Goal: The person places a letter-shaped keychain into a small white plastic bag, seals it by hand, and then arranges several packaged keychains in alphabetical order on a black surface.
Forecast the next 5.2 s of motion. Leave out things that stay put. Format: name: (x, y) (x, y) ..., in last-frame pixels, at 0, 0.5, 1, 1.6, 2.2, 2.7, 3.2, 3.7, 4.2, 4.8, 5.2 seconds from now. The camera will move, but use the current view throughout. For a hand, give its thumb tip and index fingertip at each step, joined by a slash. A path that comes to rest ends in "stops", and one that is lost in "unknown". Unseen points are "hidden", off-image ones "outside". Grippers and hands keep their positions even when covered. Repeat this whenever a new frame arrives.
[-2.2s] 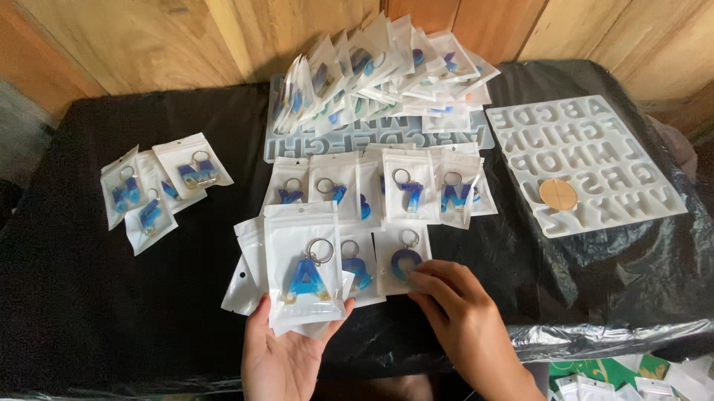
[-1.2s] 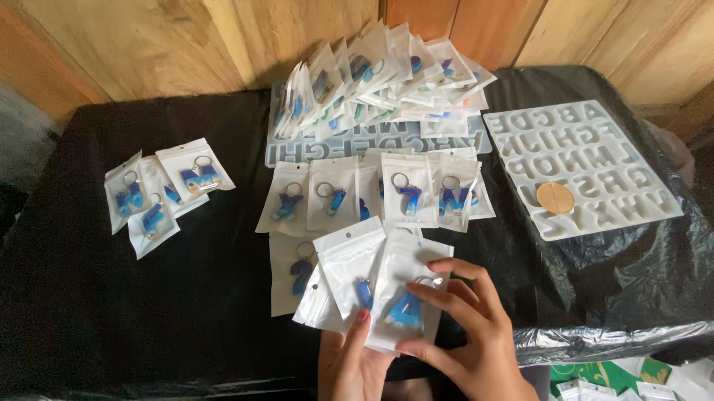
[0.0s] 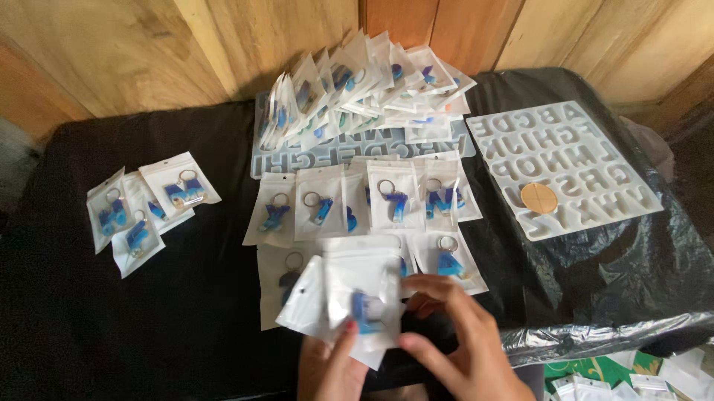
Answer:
bagged letter L keychain: (364, 299) (513, 271) (485, 252) stops
bagged letter V keychain: (306, 303) (319, 316) (310, 315) (361, 305) (392, 275) (385, 275) stops
bagged letter M keychain: (183, 187) (183, 187) (183, 187) (183, 187) (183, 187) (183, 187) (198, 186) (199, 200) (181, 213) (187, 198) (186, 197)
bagged letter H keychain: (110, 214) (110, 214) (110, 214) (110, 214) (110, 214) (110, 214) (120, 185) (149, 189) (142, 196) (158, 198) (145, 203)
left hand: (357, 323)/(339, 285) (327, 335)/(297, 288) (317, 331)/(284, 275) (364, 345)/(348, 284) (356, 334)/(347, 287) (255, 290)/(242, 242) (187, 183)/(124, 185) (181, 195)/(161, 181) (169, 206)/(146, 181) (202, 212)/(161, 187) (172, 210)/(145, 182)
right hand: (403, 340)/(405, 291) (533, 259)/(521, 246) (491, 244)/(493, 222) (402, 333)/(400, 310) (416, 305)/(401, 284) (396, 323)/(394, 288) (417, 316)/(411, 301) (396, 329)/(387, 316) (394, 339)/(385, 324) (396, 339)/(384, 324) (402, 340)/(390, 323)

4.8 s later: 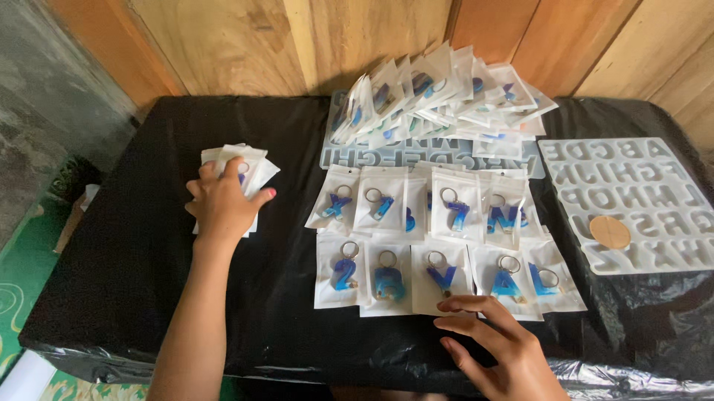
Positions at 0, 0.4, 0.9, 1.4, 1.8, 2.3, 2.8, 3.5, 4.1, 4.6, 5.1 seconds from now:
bagged letter M keychain: (260, 177) (262, 175) (374, 218) (452, 288) (566, 300) (526, 284) (537, 275) stops
bagged letter F keychain: hidden hidden hidden (360, 270) (362, 300) (363, 307) (446, 318) (494, 315) (495, 285) (499, 278) (500, 279)
bagged letter H keychain: (238, 173) (229, 175) (350, 240) (351, 271) (360, 254) (352, 279) (409, 285) (347, 266) (378, 278) (402, 288) (389, 307)
left hand: (271, 192)/(239, 164) (248, 185)/(230, 157) (375, 251)/(361, 209) (377, 281)/(354, 237) (342, 274)/(362, 238) (348, 293)/(344, 244) (414, 317)/(396, 274) (365, 314)/(330, 252) (394, 319)/(367, 262) (415, 330)/(391, 270) (386, 344)/(375, 290)
right hand: (446, 342)/(436, 326) (452, 345)/(442, 326) (401, 339)/(398, 296) (483, 327)/(469, 300) (574, 337)/(583, 300) (525, 315)/(533, 282) (455, 367)/(475, 295) (500, 356)/(506, 314) (503, 315)/(510, 278) (500, 314)/(509, 275) (515, 304)/(524, 273)

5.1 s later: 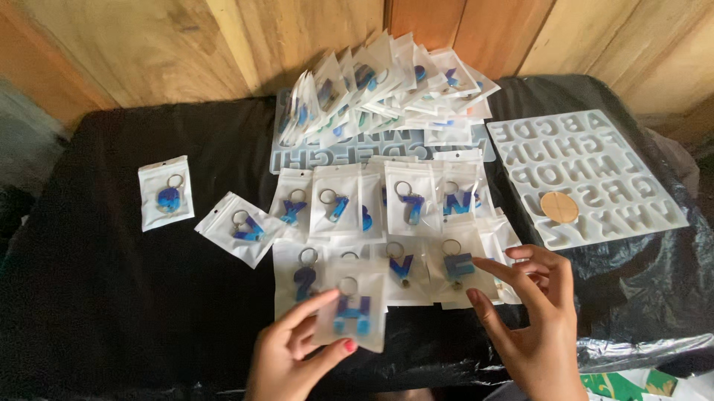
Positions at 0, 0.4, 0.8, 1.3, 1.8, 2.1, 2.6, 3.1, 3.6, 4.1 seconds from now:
bagged letter H keychain: (353, 311) (360, 286) (361, 281) stops
bagged letter V keychain: (244, 229) (244, 229) (244, 229) (244, 229) (247, 256) (299, 294) (313, 273) stops
left hand: (352, 350)/(337, 295) (367, 317)/(344, 271) (364, 334)/(348, 281) (305, 271)/(298, 242) (224, 298)/(233, 275) (277, 328)/(296, 314) (316, 311)/(319, 291) (312, 263)/(291, 233) (183, 192)/(163, 187) (189, 211)/(165, 183)
right hand: (474, 292)/(480, 260) (480, 295)/(485, 266) (475, 295)/(481, 267) (480, 298)/(483, 271) (486, 301)/(490, 277) (480, 300)/(481, 277) (479, 300)/(480, 277) (477, 304)/(480, 280) (503, 292)/(510, 276) (513, 309)/(517, 287)

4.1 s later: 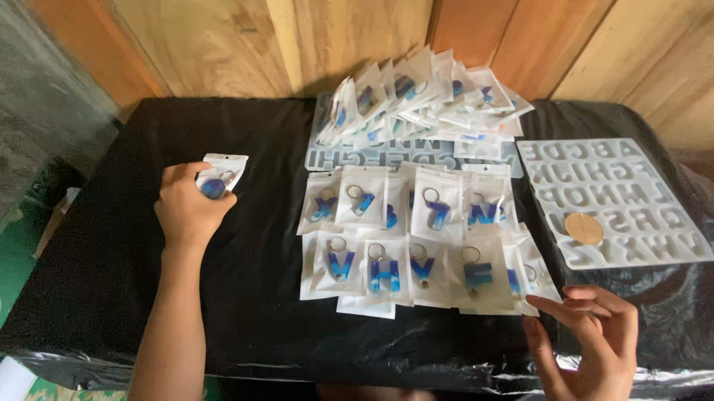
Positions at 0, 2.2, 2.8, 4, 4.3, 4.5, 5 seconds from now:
bagged number 9 keychain: (216, 184) (458, 282) stops
left hand: (226, 197)/(208, 168) outside (439, 259)/(446, 254) (489, 287)/(498, 253) (481, 302)/(482, 253) (481, 301)/(485, 252) (476, 284)/(464, 221)
right hand: (531, 320)/(536, 299) (482, 328)/(487, 302) (484, 328)/(488, 306) (497, 319)/(502, 279) (509, 286)/(510, 250) (507, 228)/(506, 207) (500, 201)/(503, 182)

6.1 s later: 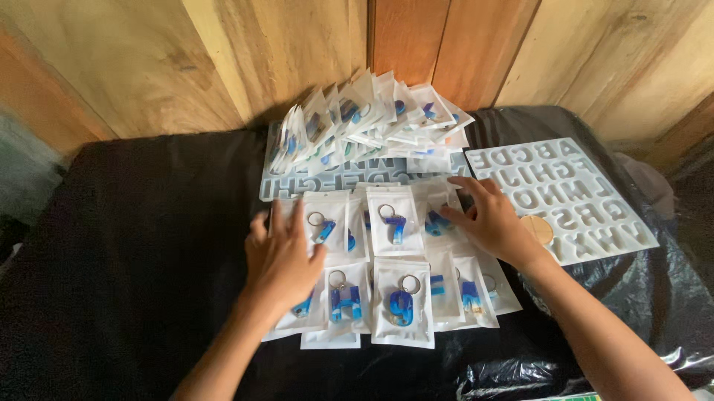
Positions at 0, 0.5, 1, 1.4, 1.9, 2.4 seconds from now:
left hand: (324, 245)/(304, 205) (456, 265)/(451, 230) (454, 266)/(452, 233) (448, 267)/(451, 235) (443, 266)/(452, 234) (443, 259)/(451, 227)
right hand: (445, 210)/(453, 181) (462, 196)/(465, 205) (452, 206)/(457, 207) (451, 209)/(452, 204) (446, 211)/(447, 204) (458, 198)/(465, 187)

